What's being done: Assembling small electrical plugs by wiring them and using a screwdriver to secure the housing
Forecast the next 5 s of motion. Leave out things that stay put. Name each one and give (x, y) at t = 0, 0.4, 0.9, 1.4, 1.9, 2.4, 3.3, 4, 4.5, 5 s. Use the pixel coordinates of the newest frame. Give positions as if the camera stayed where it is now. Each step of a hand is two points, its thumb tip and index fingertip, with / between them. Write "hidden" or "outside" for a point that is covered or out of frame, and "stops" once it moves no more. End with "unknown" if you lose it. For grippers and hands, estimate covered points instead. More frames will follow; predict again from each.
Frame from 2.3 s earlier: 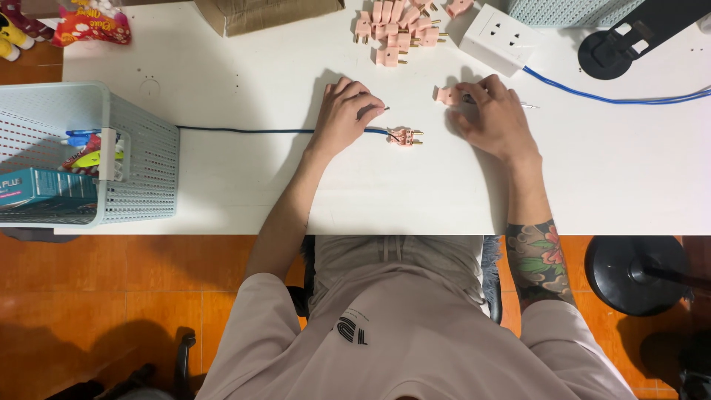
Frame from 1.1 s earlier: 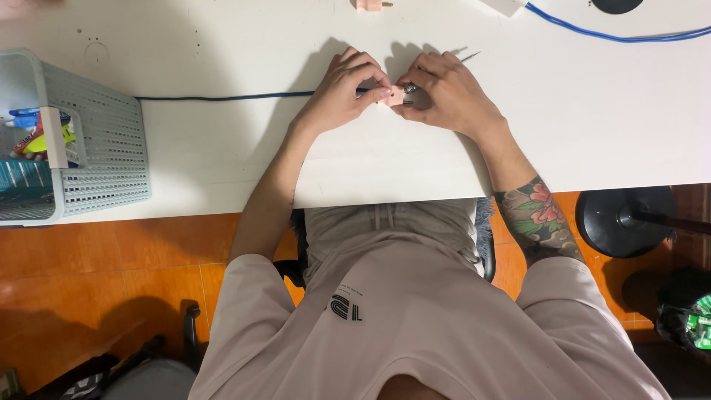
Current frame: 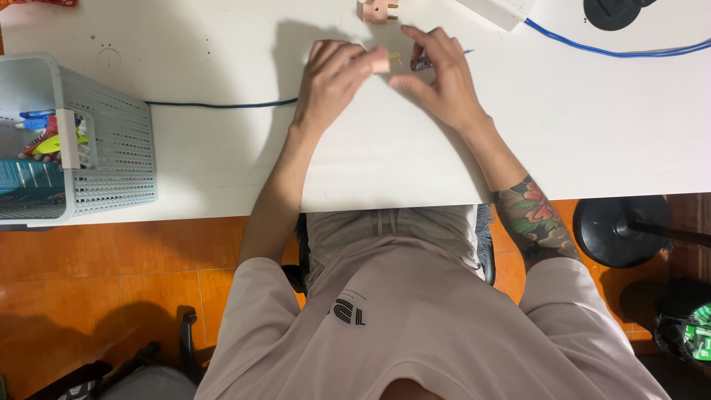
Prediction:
pink plug with dark blue cord: (381, 62) (354, 28) (363, 39) (378, 52) (379, 50) (385, 59) (351, 27) (358, 30) (360, 31) (365, 39)
clear-handled screwdriver: (438, 60) (423, 59) (419, 62) (429, 60) (429, 59) (436, 60) (414, 41) (406, 58) stops
left hand: (374, 65)/(378, 50) (351, 43)/(348, 26) (361, 56)/(359, 44) (380, 67)/(380, 56) (379, 61)/(382, 54) (377, 68)/(382, 63) (343, 34)/(348, 30) (349, 37)/(354, 32) (354, 44)/(353, 35) (366, 57)/(356, 46)
right hand: (391, 82)/(400, 45) (381, 81)/(384, 60) (383, 79)/(384, 69) (391, 62)/(394, 56) (388, 63)/(396, 56) (385, 66)/(406, 43) (416, 50)/(426, 28) (402, 60)/(405, 51) (410, 58)/(406, 47) (404, 67)/(412, 54)

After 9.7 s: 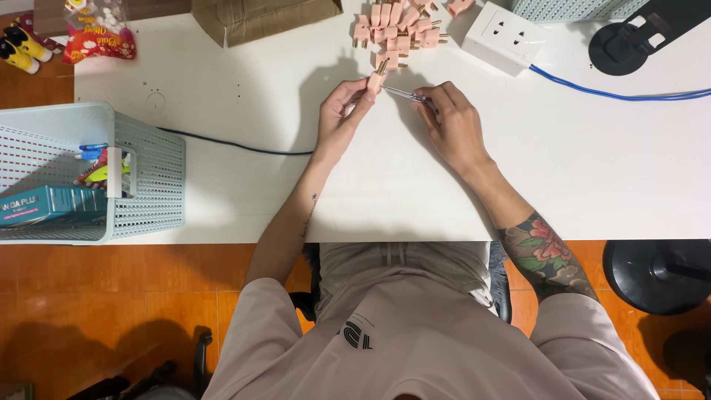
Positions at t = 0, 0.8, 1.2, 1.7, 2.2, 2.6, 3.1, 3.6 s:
right hand: (414, 101)/(418, 93) (410, 105)/(421, 96) (412, 98)/(417, 96) (412, 97)/(420, 95) (413, 98)/(419, 96) (417, 94)/(419, 99) (411, 100)/(416, 96) (405, 104)/(410, 121)

